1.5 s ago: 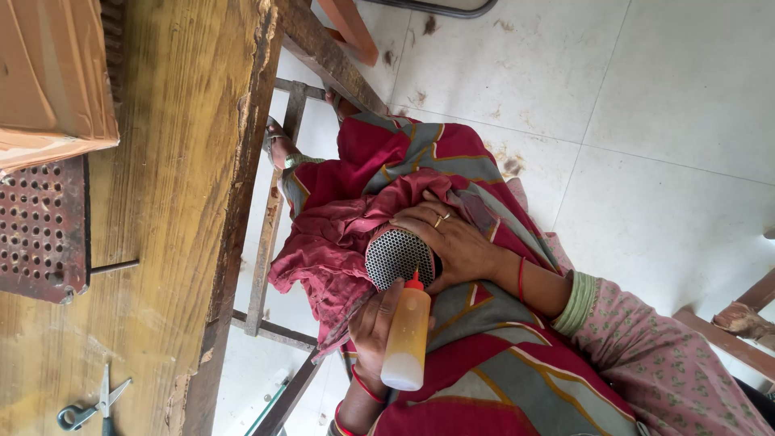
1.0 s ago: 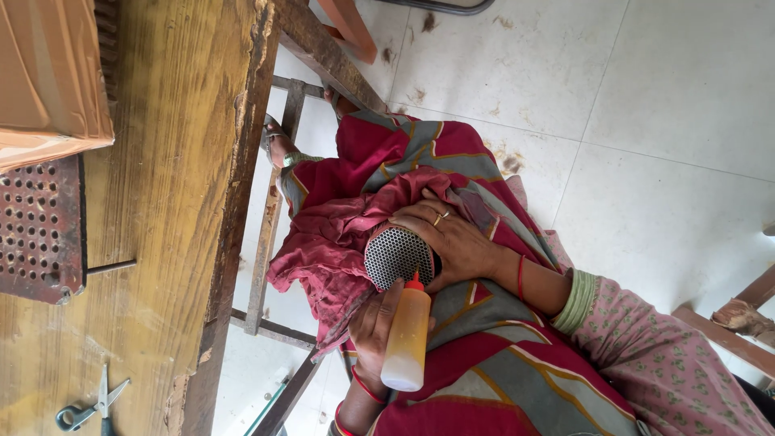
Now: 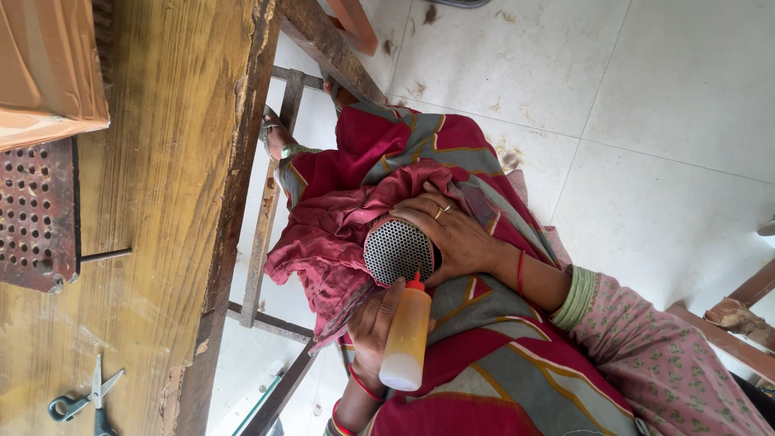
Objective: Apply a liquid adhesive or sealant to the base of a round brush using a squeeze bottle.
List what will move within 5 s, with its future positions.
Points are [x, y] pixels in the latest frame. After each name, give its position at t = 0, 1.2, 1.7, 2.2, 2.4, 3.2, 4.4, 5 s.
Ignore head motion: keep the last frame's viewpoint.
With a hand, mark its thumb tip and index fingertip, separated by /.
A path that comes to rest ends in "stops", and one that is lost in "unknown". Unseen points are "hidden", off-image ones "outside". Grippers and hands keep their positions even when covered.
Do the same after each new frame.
squeeze bottle with red nozzle: [407, 335] [409, 342] [409, 337] [400, 346] [401, 345] [404, 344] [403, 345] [339, 203]
round brush bundle with honeycomb base: [398, 252] [398, 250] [397, 250] [396, 248] [395, 249] [395, 247] [395, 251] [388, 268]
dark pink cloth rag: [343, 234] [343, 234] [343, 234] [343, 234] [343, 234] [343, 234] [343, 234] [408, 224]
left hand: [434, 312]/[410, 295] [433, 320]/[402, 291] [434, 316]/[408, 295] [423, 324]/[400, 299] [424, 322]/[399, 296] [425, 325]/[397, 297] [426, 327]/[401, 298] [339, 199]/[368, 199]
right hand: [418, 289]/[395, 210] [417, 287]/[395, 209] [416, 287]/[394, 209] [414, 286]/[392, 205] [416, 286]/[392, 205] [414, 285]/[392, 205] [416, 289]/[393, 207] [450, 219]/[454, 197]

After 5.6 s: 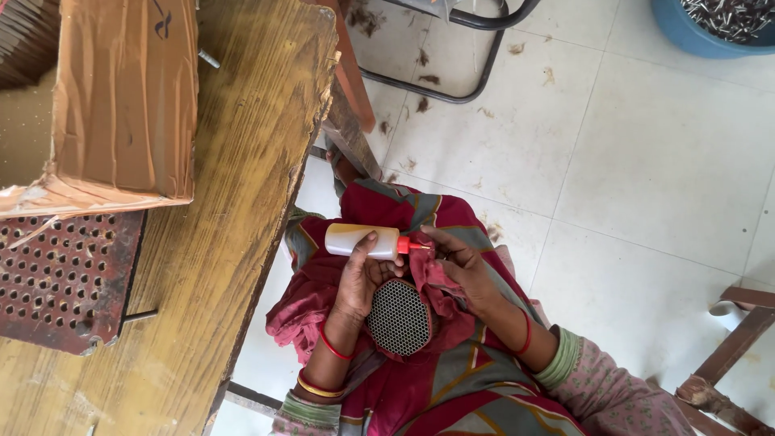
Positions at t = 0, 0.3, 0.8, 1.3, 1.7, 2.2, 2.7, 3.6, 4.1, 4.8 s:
squeeze bottle with red nozzle: [367, 242] [370, 243] [363, 240] [347, 240] [342, 242] [355, 247] [352, 247] [328, 248] [310, 314] [338, 364]
dark pink cloth rag: [426, 276] [428, 278] [422, 273] [409, 256] [415, 255] [407, 280] [406, 272] [372, 258] stops
left hand: [369, 236]/[395, 245] [372, 236]/[396, 244] [363, 233]/[392, 239] [342, 234]/[376, 235] [336, 241]/[376, 236] [347, 241]/[380, 248] [343, 241]/[376, 245] [317, 247]/[357, 235] [296, 317]/[337, 286] [354, 364]/[347, 340]
right hand: [433, 266]/[424, 231] [429, 252]/[425, 244] [421, 240]/[418, 233] [465, 230]/[459, 203] [448, 252]/[446, 241] [422, 258]/[390, 252] [415, 248]/[403, 222] [400, 365]/[402, 276] [411, 364]/[403, 270] [400, 350]/[383, 281]

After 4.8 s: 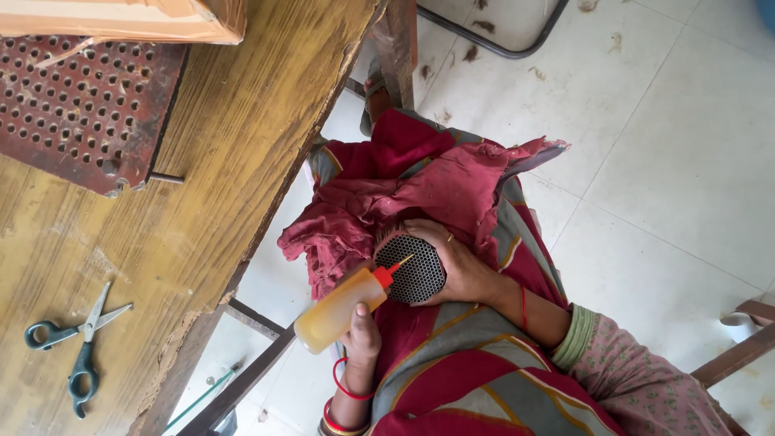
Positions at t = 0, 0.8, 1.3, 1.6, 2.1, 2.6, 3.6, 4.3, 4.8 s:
squeeze bottle with red nozzle: [344, 308] [397, 317] [404, 319] [403, 322] [406, 323] [411, 327] stops
left hand: [361, 310]/[356, 287] [423, 297]/[394, 271] [427, 299]/[405, 276] [428, 301]/[403, 275] [428, 302]/[398, 269] [434, 304]/[405, 272] [432, 306]/[405, 278] [432, 302]/[409, 281] [433, 307]/[412, 286]

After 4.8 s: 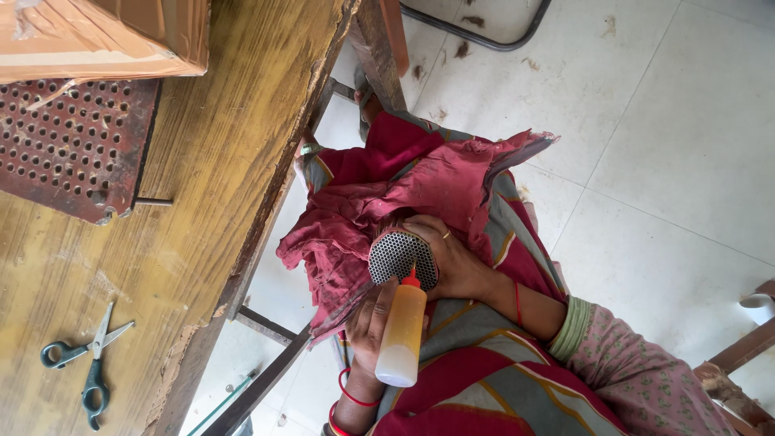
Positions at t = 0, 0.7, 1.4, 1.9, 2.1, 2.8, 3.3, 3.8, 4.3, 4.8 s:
squeeze bottle with red nozzle: [402, 332] [403, 336] [405, 337] [406, 339] [405, 344] [409, 344] [411, 347] [411, 348] [410, 351] [409, 356]
left hand: [423, 309]/[401, 290] [424, 311]/[406, 296] [425, 312]/[404, 297] [426, 316]/[406, 301] [426, 319]/[408, 306] [428, 319]/[406, 301] [428, 321]/[403, 299] [431, 325]/[401, 296] [428, 325]/[405, 306] [430, 335]/[403, 306]

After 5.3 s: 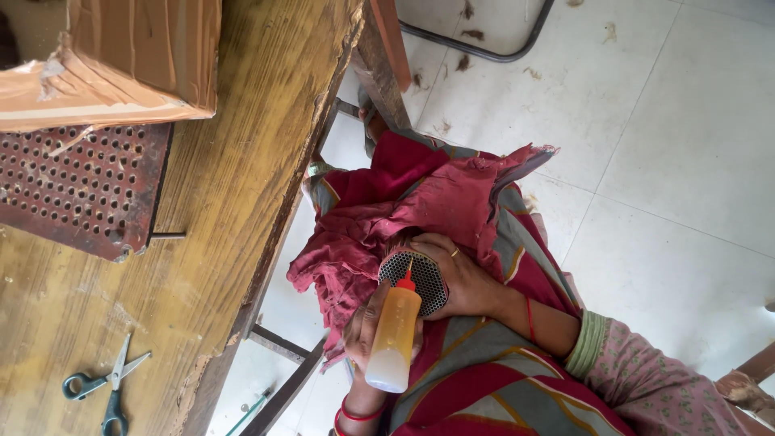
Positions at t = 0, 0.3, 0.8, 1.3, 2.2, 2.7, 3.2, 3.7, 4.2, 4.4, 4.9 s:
squeeze bottle with red nozzle: [395, 335] [400, 334] [402, 337] [403, 341] [405, 343] [407, 348] [397, 339] [400, 334] [404, 351] stops
round brush bundle with honeycomb base: [413, 282] [414, 282] [415, 282] [415, 282] [415, 279] [414, 279] [397, 295] [410, 272] stops
left hand: [419, 314]/[397, 297] [423, 311]/[398, 294] [426, 314]/[400, 296] [427, 319]/[400, 297] [428, 321]/[406, 305] [431, 326]/[408, 306] [433, 307]/[418, 289] [426, 315]/[407, 293] [429, 328]/[407, 306] [430, 324]/[412, 306] [431, 328]/[414, 311]
right hand: [419, 318]/[418, 245] [424, 319]/[417, 246] [424, 320]/[418, 246] [423, 319]/[419, 245] [424, 318]/[419, 242] [425, 320]/[418, 243] [410, 331]/[400, 256] [420, 311]/[413, 241] stops

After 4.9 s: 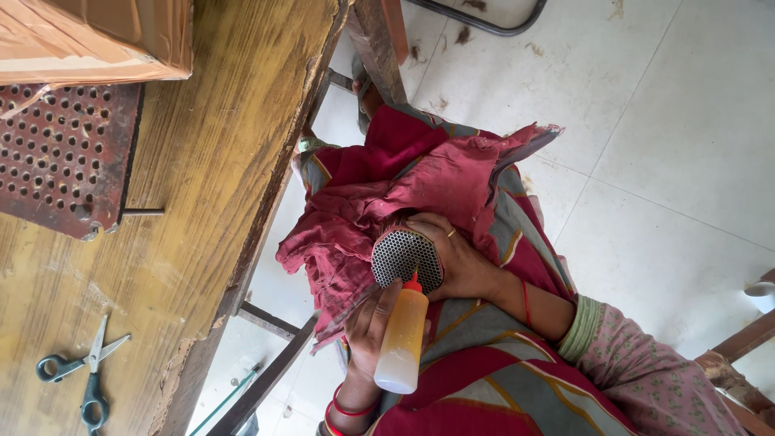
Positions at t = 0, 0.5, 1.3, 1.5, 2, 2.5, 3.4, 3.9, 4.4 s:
squeeze bottle with red nozzle: [403, 338] [404, 342] [406, 347] [406, 347] [406, 350] [408, 354] [409, 355] [409, 363] [411, 362]
left hand: [427, 317]/[410, 299] [429, 317]/[410, 301] [430, 322]/[410, 306] [430, 322]/[408, 304] [430, 326]/[405, 304] [431, 328]/[401, 297] [433, 331]/[407, 307] [435, 340]/[403, 304] [435, 340]/[405, 307]

